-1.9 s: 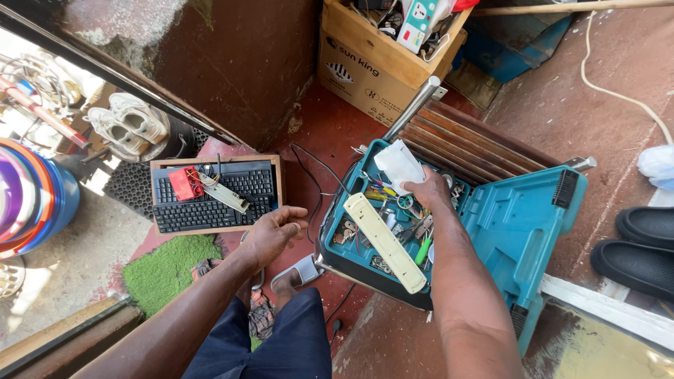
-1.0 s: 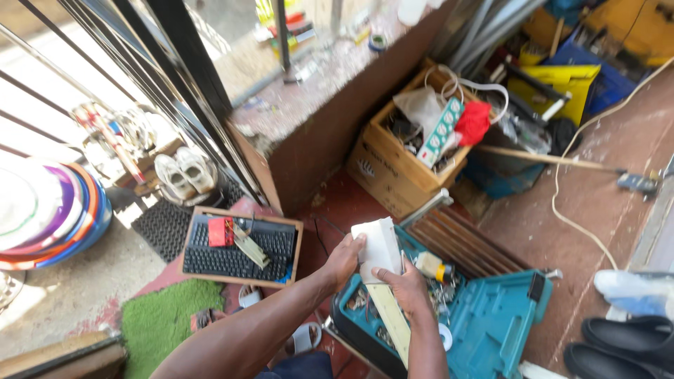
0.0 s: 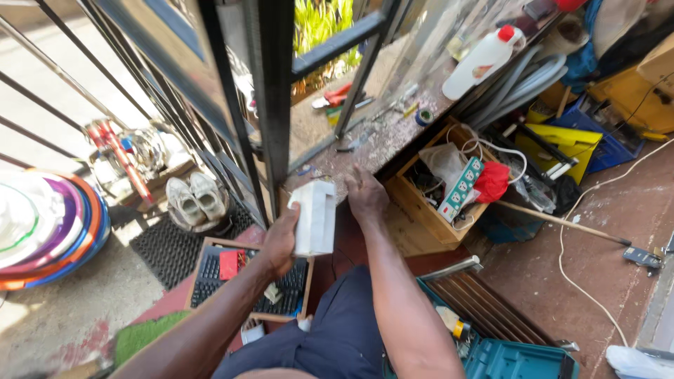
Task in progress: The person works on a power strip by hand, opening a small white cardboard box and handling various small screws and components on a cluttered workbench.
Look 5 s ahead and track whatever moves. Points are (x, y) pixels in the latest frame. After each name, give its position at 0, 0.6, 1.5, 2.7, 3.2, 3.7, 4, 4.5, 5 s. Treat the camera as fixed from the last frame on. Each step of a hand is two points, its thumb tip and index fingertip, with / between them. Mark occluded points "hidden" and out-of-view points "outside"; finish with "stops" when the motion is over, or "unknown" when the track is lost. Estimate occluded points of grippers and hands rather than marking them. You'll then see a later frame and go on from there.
small white cardboard box: (314, 218) (323, 215) (306, 242) (340, 203) (347, 195) (346, 194) (343, 197) (345, 177) (345, 166)
small metal blade tool: (356, 141) (356, 141) (356, 141) (356, 141) (410, 136) (404, 140) stops
left hand: (296, 200)/(317, 205) (303, 202)/(325, 202) (281, 231)/(300, 227) (322, 188)/(333, 189) (330, 180)/(336, 184) (330, 178)/(337, 179) (324, 182)/(331, 183) (332, 167)/(323, 164) (332, 172)/(317, 160)
right hand: (348, 171)/(357, 162) (347, 197)/(357, 189) (386, 190)/(393, 183) (378, 166)/(375, 165) (396, 151)/(397, 143) (400, 157)/(398, 146) (391, 158)/(392, 151) (364, 174)/(357, 163) (365, 161)/(355, 154)

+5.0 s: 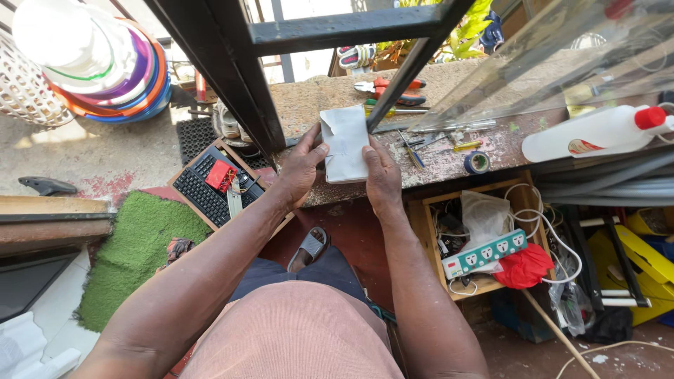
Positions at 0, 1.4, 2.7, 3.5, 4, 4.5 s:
small white cardboard box: (345, 144) (337, 136) (352, 146) (346, 145) (357, 160) (397, 174)
bunch of small screws and metal components: hidden hidden hidden hidden (350, 170) (393, 175)
left hand: (325, 146)/(321, 123) (323, 127)/(318, 99) (333, 151)/(322, 123) (319, 121)/(325, 108) (328, 126)/(336, 117) (316, 167)/(312, 146)
right hand: (368, 149)/(365, 134) (350, 159)/(358, 139) (344, 187)/(364, 153) (351, 186)/(364, 130) (362, 198)/(382, 149) (416, 203)/(421, 172)

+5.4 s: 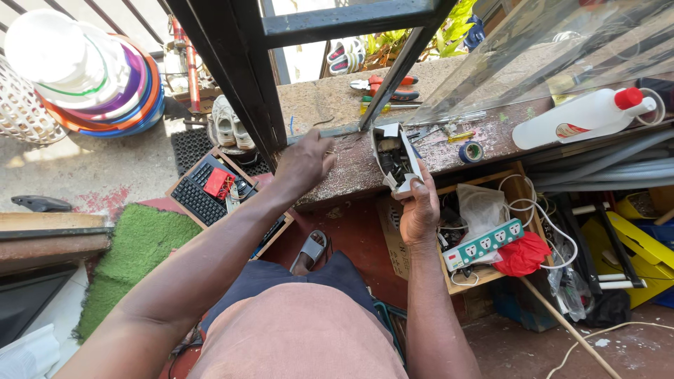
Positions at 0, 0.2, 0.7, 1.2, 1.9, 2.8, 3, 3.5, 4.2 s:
small white cardboard box: (397, 159) (394, 157) (399, 158) (392, 161) (358, 164) (362, 171) (362, 171) (369, 175) (374, 168)
bunch of small screws and metal components: (393, 161) (390, 159) (395, 161) (380, 164) hidden hidden hidden (324, 157) (327, 156)
left hand: (335, 152)/(330, 144) (331, 143)/(326, 146) (359, 145)/(354, 140) (342, 121)/(342, 114) (313, 171)/(313, 140) (326, 177)/(328, 133) (326, 173)/(316, 132) (325, 171)/(319, 134) (325, 170)/(333, 141)
right hand: (416, 183)/(418, 159) (413, 183)/(414, 158) (415, 184)/(420, 164) (395, 186)/(415, 170) (350, 211)/(410, 154) (339, 208)/(389, 163) (339, 204)/(390, 159) (348, 213)/(403, 168) (357, 207)/(410, 165)

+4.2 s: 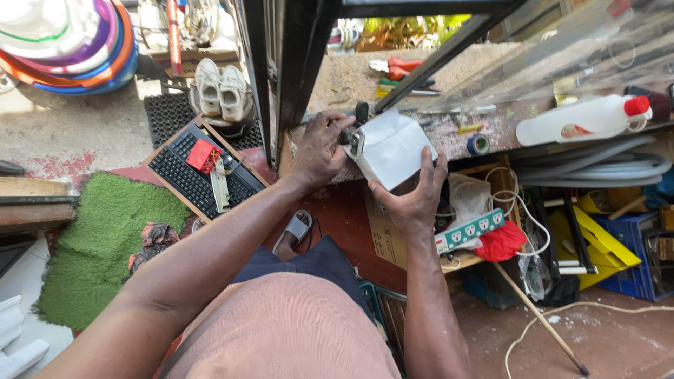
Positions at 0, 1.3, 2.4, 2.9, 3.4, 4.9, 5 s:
small white cardboard box: (392, 148) (391, 151) (398, 158) (393, 147) (403, 156) (410, 172) (411, 169)
bunch of small screws and metal components: (353, 133) (368, 131) (359, 131) stops
left hand: (339, 148)/(351, 118) (341, 130)/(352, 133) (370, 177)/(383, 159) (359, 171)/(370, 141) (362, 197)/(374, 172) (369, 212)/(378, 200) (369, 206)/(378, 192)
right hand: (372, 186)/(428, 147) (359, 184)/(429, 151) (395, 175)/(414, 164) (389, 160)/(422, 148) (399, 177)/(431, 160) (409, 190)/(420, 174) (410, 188)/(426, 173)

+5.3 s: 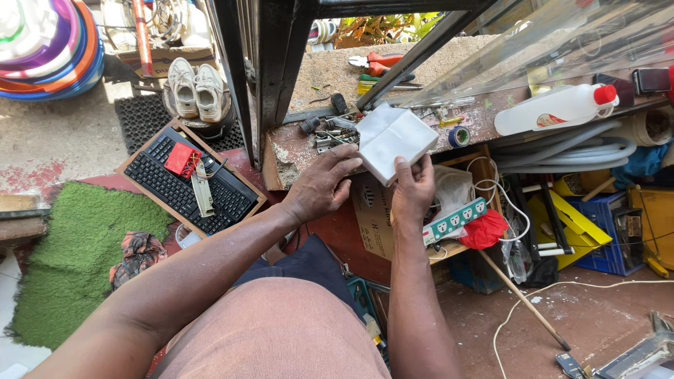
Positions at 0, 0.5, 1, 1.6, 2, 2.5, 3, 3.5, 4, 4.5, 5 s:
small white cardboard box: (395, 141) (395, 128) (392, 129) (389, 125) (393, 128) (422, 139) (426, 157) (429, 154) (436, 158) (420, 157) (412, 136)
left hand: (348, 184)/(358, 162) (337, 183)/(346, 171) (369, 186)/(383, 166) (391, 193)/(395, 165) (390, 193)/(402, 165) (383, 189)/(398, 168) (375, 186)/(389, 176) (368, 189)/(378, 180) (386, 153)/(389, 145) (381, 136)/(379, 138) (362, 127)/(357, 124)
right hand: (401, 159)/(418, 146) (404, 136)/(428, 130) (405, 132)/(425, 131) (388, 121)/(429, 126) (400, 123)/(441, 126) (449, 149)/(435, 141) (439, 172)/(427, 153) (435, 170)/(419, 145) (439, 160)/(415, 140) (424, 161)/(393, 145) (435, 154)/(405, 141)

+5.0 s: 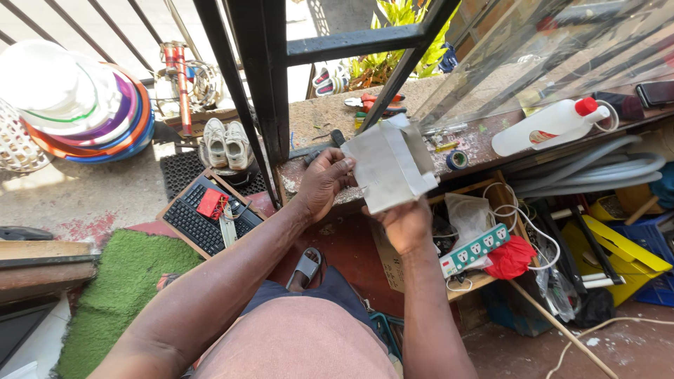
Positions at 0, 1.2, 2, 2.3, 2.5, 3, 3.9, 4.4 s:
small white cardboard box: (390, 164) (349, 153) (492, 143) (494, 134) (490, 134) (488, 141) stops
left hand: (349, 161)/(346, 160) (320, 162)/(316, 132) (347, 178)/(356, 158) (341, 184)/(349, 168) (329, 186)/(336, 174) (329, 191)/(328, 183) (333, 193)/(331, 178) (324, 195)/(328, 180)
right hand: (419, 181)/(392, 172) (346, 183)/(370, 152) (465, 165)/(488, 169) (465, 154)/(489, 161) (479, 164)/(504, 165) (411, 187)/(411, 187) (350, 190)/(355, 181) (362, 182)/(365, 182)

